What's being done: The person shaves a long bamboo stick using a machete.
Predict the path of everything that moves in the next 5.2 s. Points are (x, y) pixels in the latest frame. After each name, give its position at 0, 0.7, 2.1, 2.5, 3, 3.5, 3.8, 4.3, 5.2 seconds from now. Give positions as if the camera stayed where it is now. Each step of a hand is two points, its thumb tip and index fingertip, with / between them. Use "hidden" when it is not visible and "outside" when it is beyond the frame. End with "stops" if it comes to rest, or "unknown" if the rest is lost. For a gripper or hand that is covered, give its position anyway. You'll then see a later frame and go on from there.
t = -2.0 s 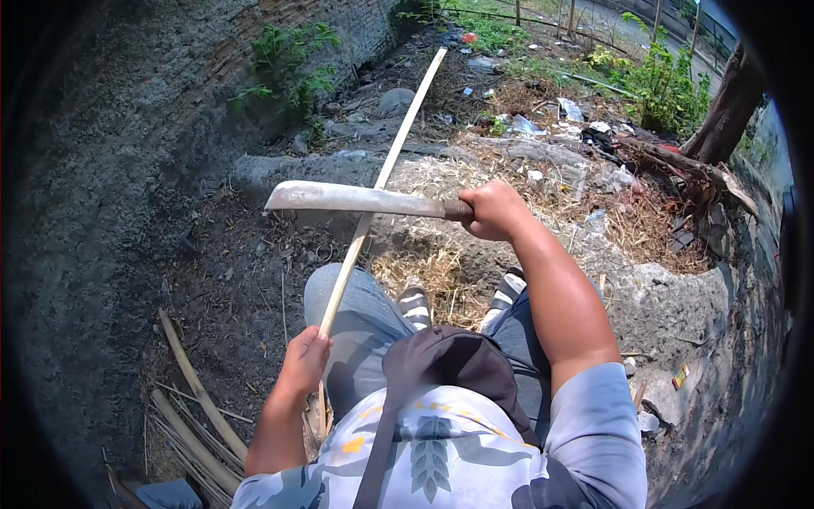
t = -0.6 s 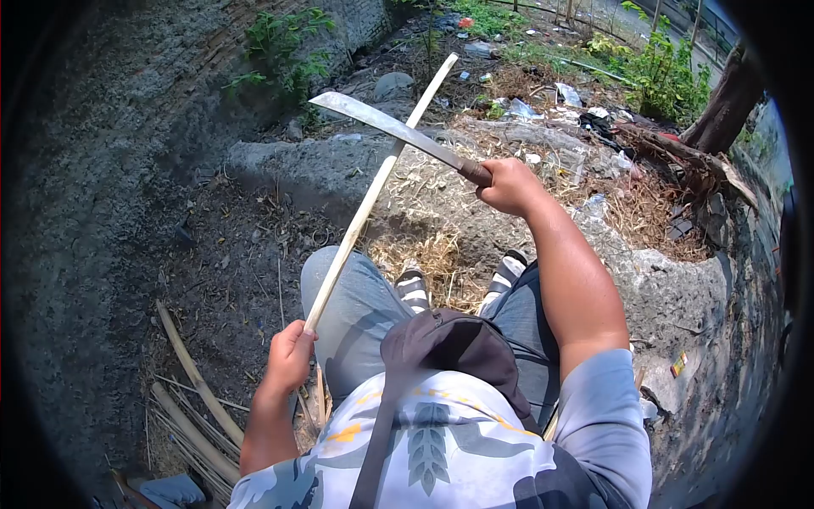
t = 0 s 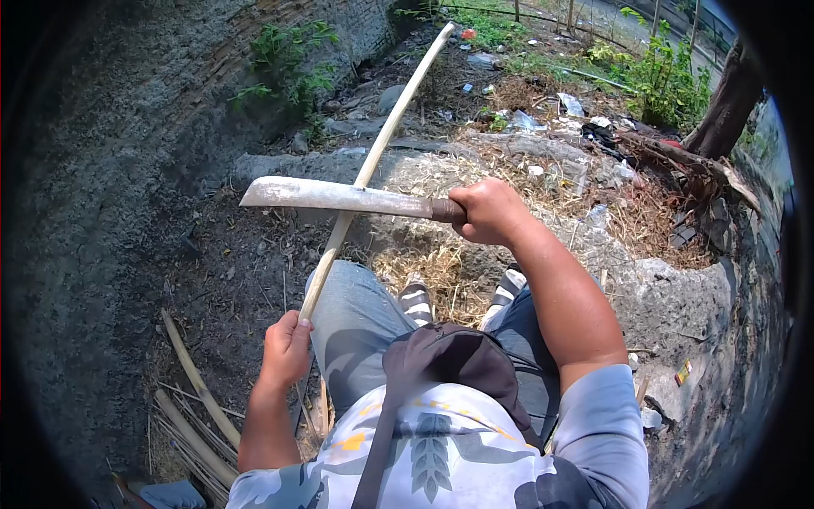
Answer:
machete with wooden handle: (359, 200) (340, 240) (361, 232) (349, 253) (354, 263) (386, 193) (412, 136) (361, 236) (374, 211)
long pale bamboo stick: (352, 204) (375, 207) (371, 208) (367, 205) (372, 216) (375, 224) (365, 216) (367, 221) (364, 234)
left hand: (303, 319)/(309, 329) (337, 304)/(344, 315) (331, 308)/(335, 317) (336, 300)/(342, 307) (334, 318)/(340, 325) (334, 332)/(341, 338) (314, 336)/(321, 343) (317, 326)/(319, 327) (314, 325)/(312, 324)
right hand: (463, 221)/(461, 211) (439, 239)/(439, 228) (461, 230)/(456, 220) (448, 240)/(442, 233) (447, 244)/(444, 236) (475, 216)/(474, 208) (489, 194)/(492, 183) (446, 232)/(453, 219) (447, 223)/(462, 211)

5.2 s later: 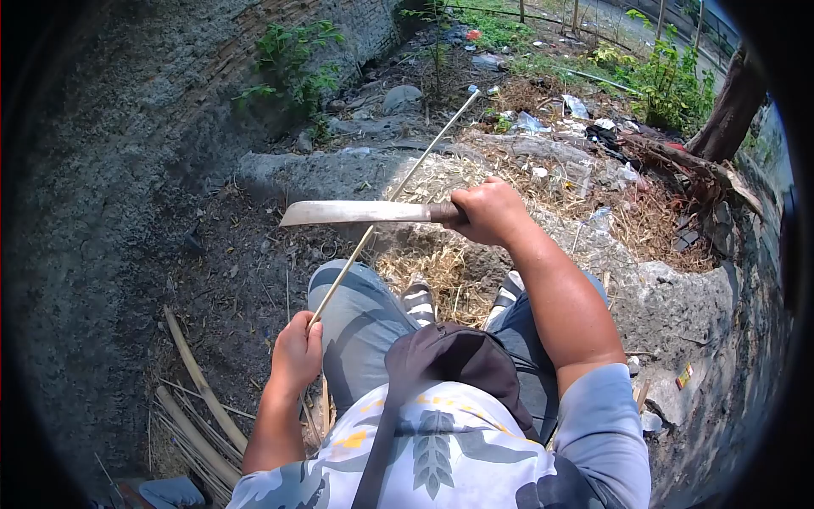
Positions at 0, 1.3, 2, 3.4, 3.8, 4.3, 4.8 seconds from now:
machete with wooden handle: (378, 211) (409, 154) (356, 234) (381, 199) (383, 191) (369, 237) (384, 200)
long pale bamboo stick: (368, 234) (378, 230) (369, 214) (377, 225) (385, 230) (390, 222) (389, 230)
left hand: (317, 324)/(315, 322) (328, 322)/(331, 331) (332, 312)/(338, 324) (336, 323)/(345, 333) (339, 325)/(347, 337) (345, 328)/(354, 340) (342, 331)/(351, 344)
right hand: (450, 224)/(465, 212) (464, 204)/(478, 193) (449, 231)/(450, 224) (469, 218)/(468, 210) (475, 214)/(472, 208) (454, 233)/(454, 226) (471, 221)/(470, 211)

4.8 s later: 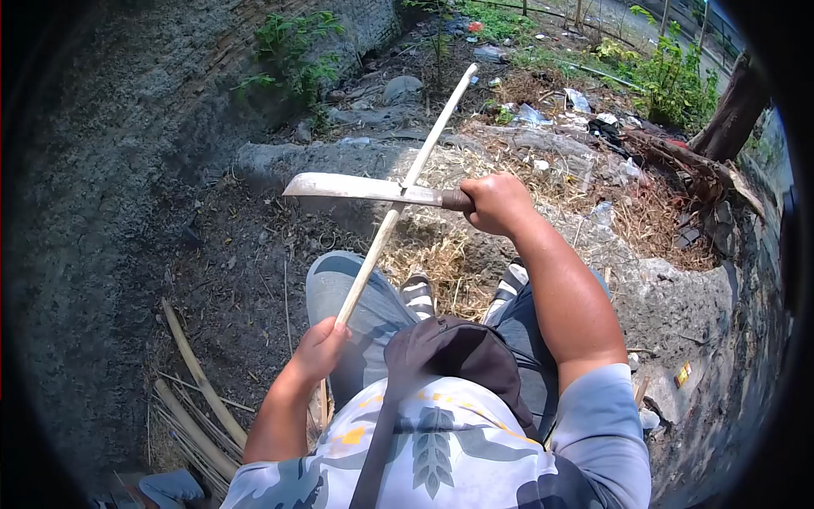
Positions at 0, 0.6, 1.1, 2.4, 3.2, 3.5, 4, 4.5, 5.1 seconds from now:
machete with wooden handle: (384, 191) (377, 193) (388, 174) (489, 100) (358, 242) (366, 218) (374, 202) (404, 164) (421, 144)
long pale bamboo stick: (389, 221) (385, 221) (386, 213) (357, 211) (373, 203) (370, 202) (373, 221) (383, 224) (385, 226)
left hand: (340, 324)/(349, 338) (338, 324)/(347, 337) (338, 314)/(346, 330) (312, 335)/(319, 352) (334, 306)/(344, 321) (339, 304)/(350, 321) (348, 302)/(354, 320) (344, 321)/(351, 338) (331, 336)/(337, 352)
right hand: (473, 213)/(472, 203) (467, 213)/(469, 204) (482, 198)/(485, 190) (512, 171)/(519, 169) (453, 229)/(449, 219) (465, 220)/(462, 211) (468, 217)/(461, 210) (482, 200)/(477, 191) (497, 190)/(495, 183)

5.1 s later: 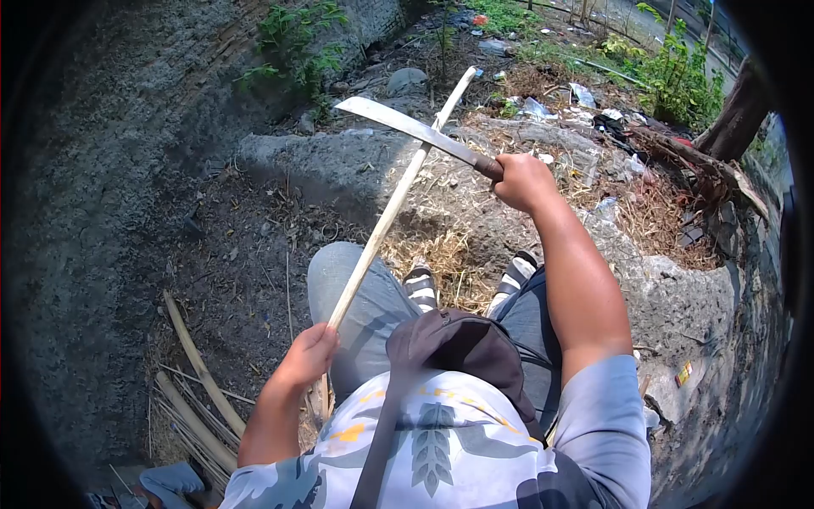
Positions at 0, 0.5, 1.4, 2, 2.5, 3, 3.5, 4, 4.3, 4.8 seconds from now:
machete with wooden handle: (426, 134) (367, 213) (417, 135) (387, 174) (389, 170) (394, 159) (364, 233) (383, 176) (375, 208) (386, 156)
long pale bamboo stick: (388, 216) (390, 198) (385, 214) (386, 212) (389, 214) (389, 216) (383, 209) (382, 216) (386, 205) (373, 197)
left hand: (333, 327)/(338, 344) (340, 318)/(346, 336) (337, 323)/(341, 339) (344, 315)/(349, 333) (348, 315)/(351, 333) (339, 323)/(342, 342) (342, 319)/(347, 336) (340, 326)/(345, 341) (336, 323)/(340, 340) (335, 313)/(340, 333)
right hand: (502, 182)/(500, 175) (464, 213)/(460, 207) (495, 183)/(490, 176) (482, 198)/(477, 191) (482, 196)/(477, 189) (482, 194)/(479, 186) (458, 222)/(454, 214) (475, 202)/(474, 195) (469, 198)/(472, 191) (471, 193)/(478, 181)

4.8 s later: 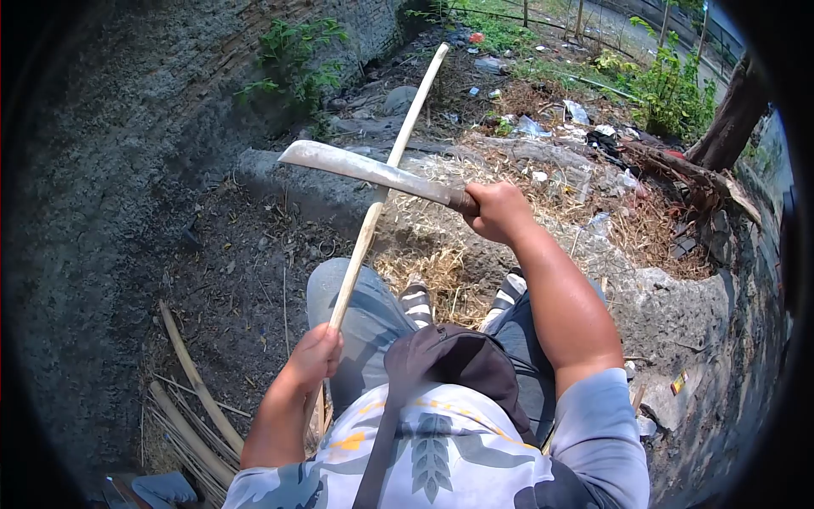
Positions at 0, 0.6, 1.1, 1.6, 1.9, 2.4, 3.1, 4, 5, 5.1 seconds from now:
machete with wooden handle: (385, 176) (367, 218) (402, 174) (409, 165) (390, 187) (393, 191) (405, 174) stops
long pale bamboo stick: (373, 215) (384, 226) (389, 227) (386, 227) (381, 224) (383, 229) stops
right hand: (466, 211)/(473, 200) (460, 230)/(458, 221) (486, 212)/(483, 206) (488, 208)/(486, 200) (477, 218)/(476, 209) (481, 213)/(482, 204) (472, 214)/(482, 205) stops

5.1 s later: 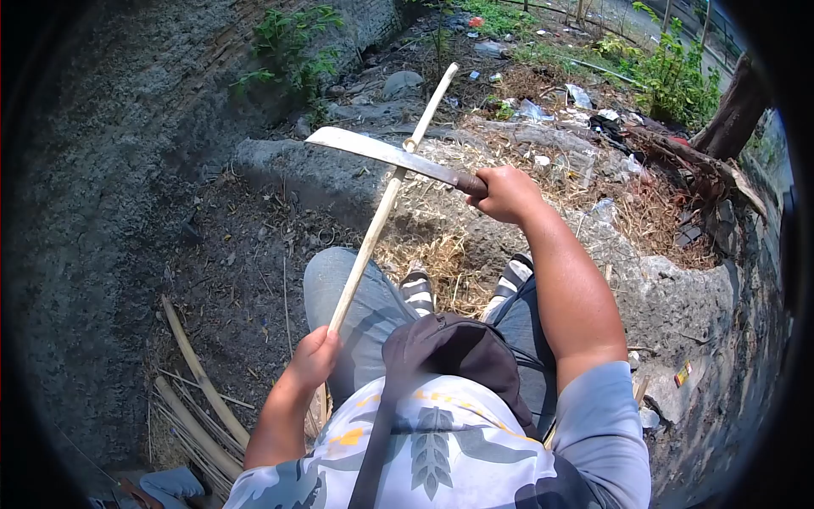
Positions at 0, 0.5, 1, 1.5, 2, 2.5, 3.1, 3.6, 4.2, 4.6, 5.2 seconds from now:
machete with wooden handle: (403, 158) (389, 166) (400, 147) (400, 156) (371, 209) (399, 165) (378, 185) (356, 176) (374, 165) (401, 144) (385, 130)
long pale bamboo stick: (377, 221) (377, 217) (377, 213) (380, 216) (383, 209) (381, 219) (369, 221) (351, 211) (366, 200) (362, 212) (344, 220)
right hand: (469, 202)/(481, 191) (462, 205)/(473, 193) (479, 191)/(482, 182) (489, 194)/(487, 186) (469, 213)/(466, 203) (476, 201)/(480, 192) (460, 206)/(470, 190) (441, 205)/(449, 194) (462, 194)/(476, 186) (476, 186)/(492, 181) (454, 178)/(470, 171)

